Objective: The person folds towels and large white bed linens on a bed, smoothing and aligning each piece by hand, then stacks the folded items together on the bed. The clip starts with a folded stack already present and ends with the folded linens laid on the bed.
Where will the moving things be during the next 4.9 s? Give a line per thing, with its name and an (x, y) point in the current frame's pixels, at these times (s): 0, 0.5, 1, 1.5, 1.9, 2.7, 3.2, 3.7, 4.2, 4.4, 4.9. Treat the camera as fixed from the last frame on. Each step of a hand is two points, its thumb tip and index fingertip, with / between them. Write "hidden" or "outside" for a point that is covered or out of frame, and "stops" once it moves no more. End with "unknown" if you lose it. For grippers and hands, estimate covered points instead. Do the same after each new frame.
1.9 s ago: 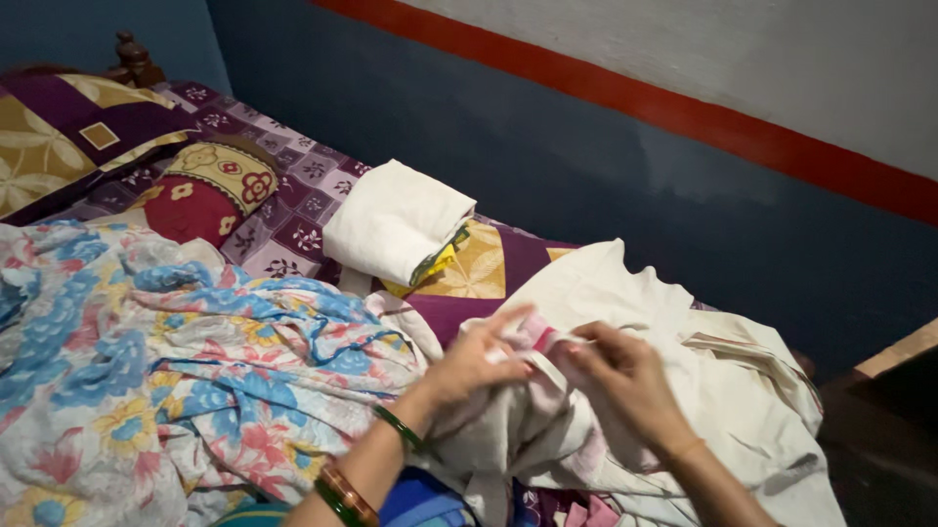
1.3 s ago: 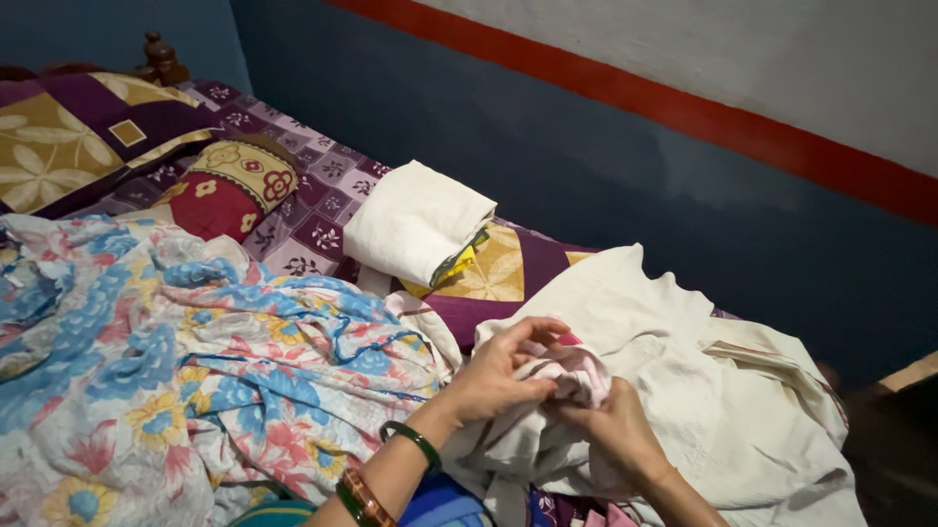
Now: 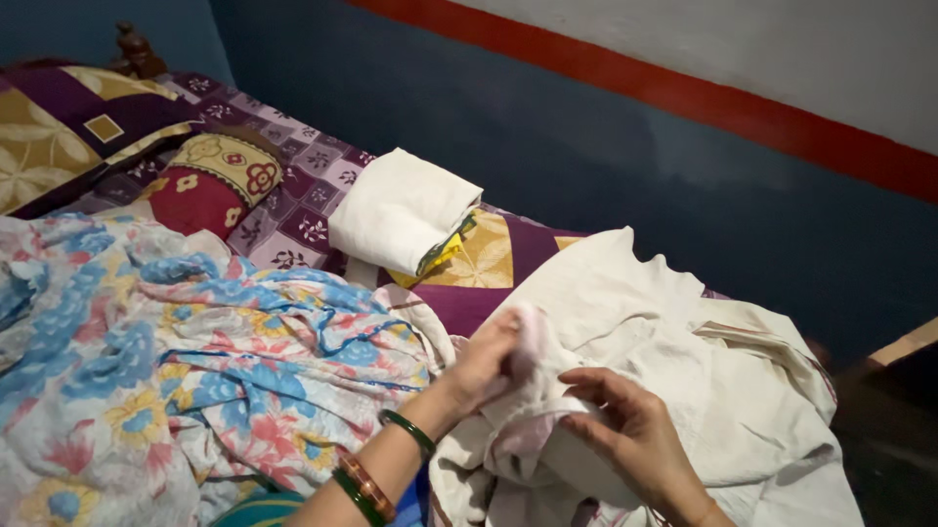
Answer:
white towel with pink patterned border: (535, 425) (561, 445) (564, 446) (591, 429) (624, 437) (672, 467) outside (726, 519) (722, 388) (706, 367) outside
left hand: (521, 328)/(538, 321) (574, 393)/(576, 367) (572, 384)/(582, 383) (548, 386)/(565, 372) (586, 460)/(565, 430) (621, 341)/(617, 338) (777, 497)/(771, 484) (725, 474)/(761, 432) (492, 288)/(499, 274) (472, 242)/(491, 225) (673, 42)/(572, 34)
right hand: (571, 427)/(565, 384) (615, 413)/(625, 379) (624, 415)/(613, 398) (686, 353)/(679, 332) (735, 371)/(731, 349) (802, 458)/(796, 437) outside/(771, 465) (797, 465)/(793, 456) outside outside outside

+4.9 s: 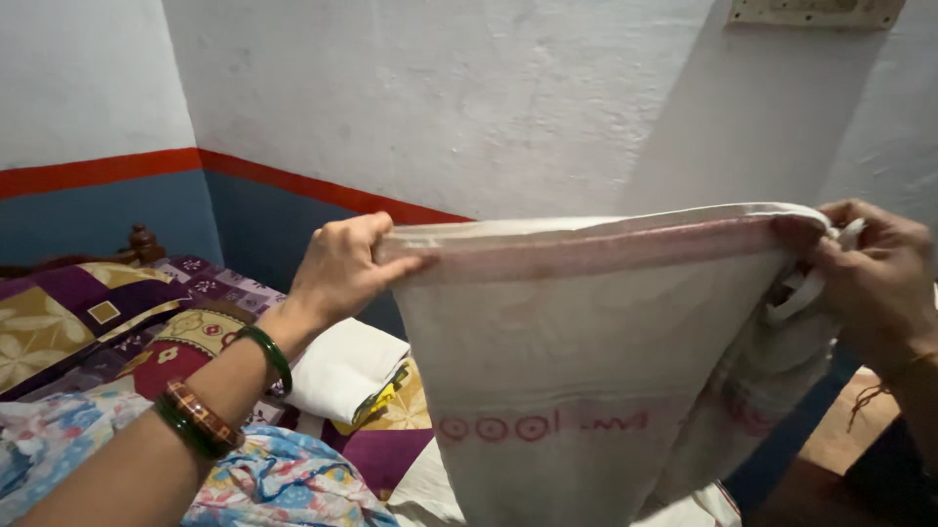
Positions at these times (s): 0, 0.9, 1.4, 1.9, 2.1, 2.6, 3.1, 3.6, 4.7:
white towel with pink patterned border: (586, 366) (523, 435) (519, 511) outside (500, 526) (544, 486) (540, 377) (559, 275) (599, 187)
left hand: (425, 260)/(381, 257) (439, 350)/(425, 352) (511, 470)/(500, 455) (492, 463)/(494, 449) (489, 489)/(491, 451) (430, 437)/(429, 424) (447, 267)/(447, 257) (441, 104)/(453, 83) (493, 46)/(491, 47)
right hand: (787, 225)/(789, 235) (592, 349)/(604, 362) (540, 436)/(541, 430) (508, 494)/(517, 449) (527, 482)/(518, 453) (636, 430)/(628, 405) (675, 299)/(671, 289) (758, 146)/(753, 141) (801, 86)/(798, 79)

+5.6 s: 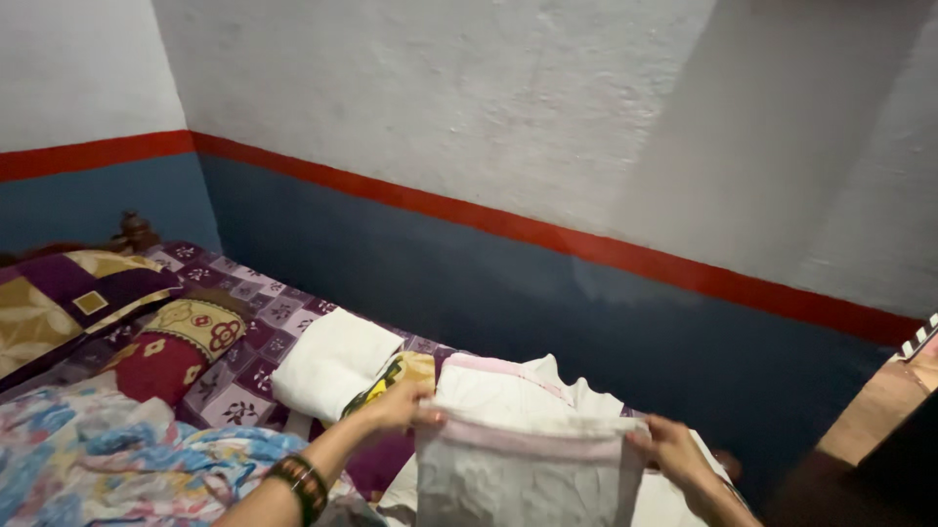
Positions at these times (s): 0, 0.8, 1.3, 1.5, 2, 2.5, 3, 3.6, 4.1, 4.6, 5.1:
white towel with pink patterned border: (528, 446) (519, 447) (514, 442) (517, 449) outside (525, 474) (537, 475) (385, 354) (354, 363) (346, 351) (345, 340)
left hand: (444, 416)/(441, 411) (440, 482)/(408, 477) (447, 501)/(432, 501) (442, 503)/(428, 509) outside (447, 437)/(434, 427) (473, 474)/(451, 476) (313, 364)/(317, 363) (309, 396)/(310, 405) (303, 366)/(310, 367) (277, 323)/(272, 321)
right hand: (627, 432)/(624, 428) (581, 505)/(620, 519) (572, 524)/(606, 515) (584, 526)/(597, 526) outside (605, 450)/(622, 433) (592, 504)/(630, 497) (462, 345)/(484, 331) (347, 383)/(351, 361) (386, 349)/(409, 354) (392, 371)/(389, 377)

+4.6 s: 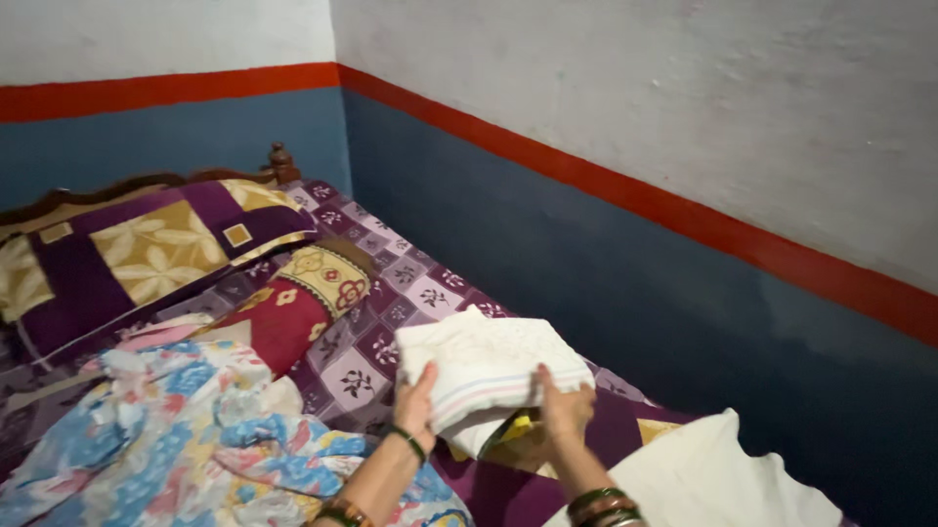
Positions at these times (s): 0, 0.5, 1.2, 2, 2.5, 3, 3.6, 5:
white towel with pink patterned border: (491, 366) (490, 349) (477, 382) (466, 399) stops
large plain cream cloth: (703, 480) (703, 480) (703, 480) (703, 480) (703, 480) (674, 522) outside (731, 508)
left hand: (435, 368)/(439, 364) (410, 305)/(402, 299) (474, 381)/(435, 346) (579, 481)/(513, 403) outside outside outside (799, 354)/(783, 343)
right hand: (535, 367)/(559, 373) (538, 395)/(529, 396) (532, 433)/(531, 430) outside outside outside outside (923, 499)/(889, 440)

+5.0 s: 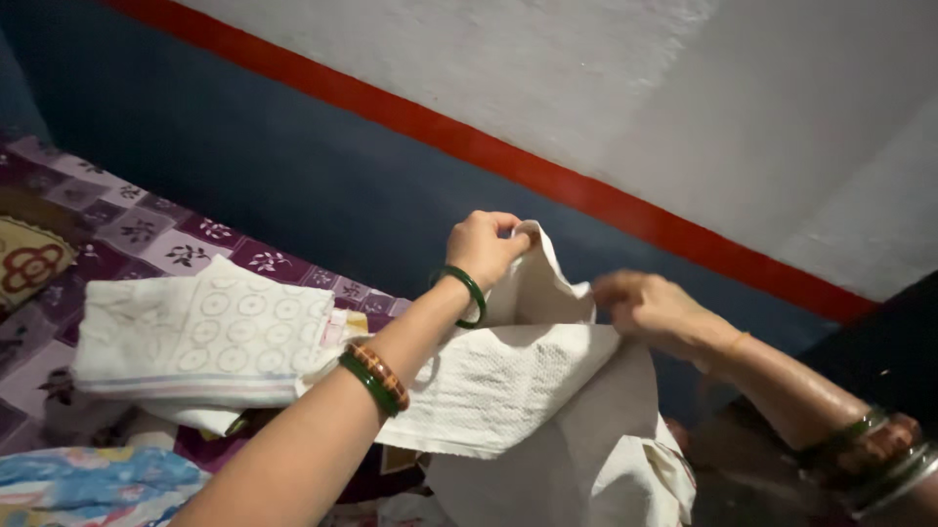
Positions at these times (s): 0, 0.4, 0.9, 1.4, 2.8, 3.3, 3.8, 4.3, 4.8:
large plain cream cloth: (528, 395) (509, 407) (549, 393) (515, 409) (730, 353) (757, 355) (634, 372) (533, 409) (514, 425)
left hand: (535, 236)/(527, 231) (578, 292)/(572, 276) (473, 287)/(475, 282) (741, 348)/(719, 324) (685, 483)/(668, 354) (591, 468)/(590, 427) (486, 296)/(497, 310) (584, 352)/(577, 360) (612, 410)/(584, 355)
right hand: (611, 333)/(597, 298) (631, 284)/(627, 274) (936, 365)/(914, 348) (716, 362)/(709, 337) outside outside outside (673, 377)/(659, 358) (643, 495)/(644, 461)

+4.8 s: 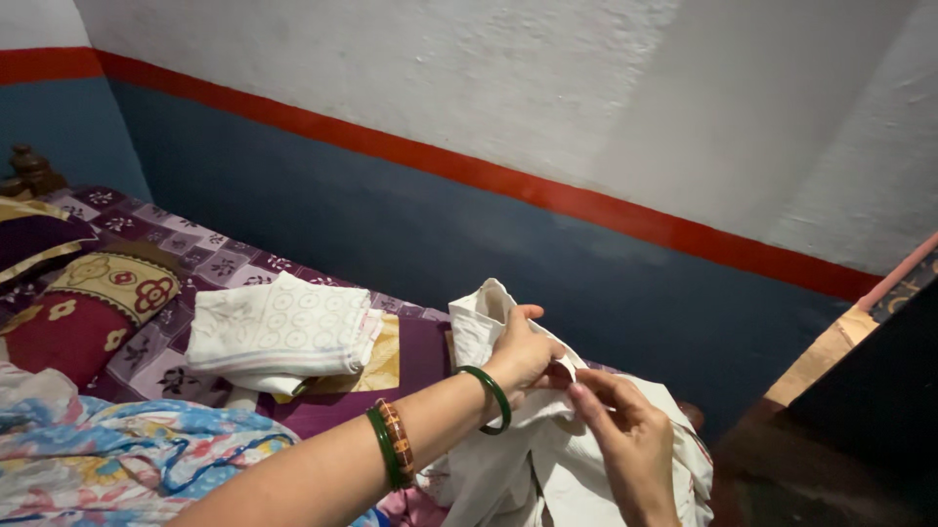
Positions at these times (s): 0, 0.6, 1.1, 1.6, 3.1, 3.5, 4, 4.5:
large plain cream cloth: (520, 417) (528, 412) (531, 420) (535, 410) (563, 437) (546, 445) (540, 444) (582, 395)
left hand: (559, 349)/(539, 315) (552, 344)/(558, 343) (559, 347)/(564, 342) (526, 365)/(520, 361) (418, 365)/(411, 363) (415, 362)/(420, 361) (411, 370)/(408, 365) (388, 240)/(383, 241)
right hand: (572, 395)/(577, 374) (602, 401)/(607, 388) (588, 411)/(601, 401) (613, 441)/(616, 425) (750, 425)/(742, 405) (685, 433)/(676, 419) (699, 449)/(685, 432) (829, 368)/(819, 350)

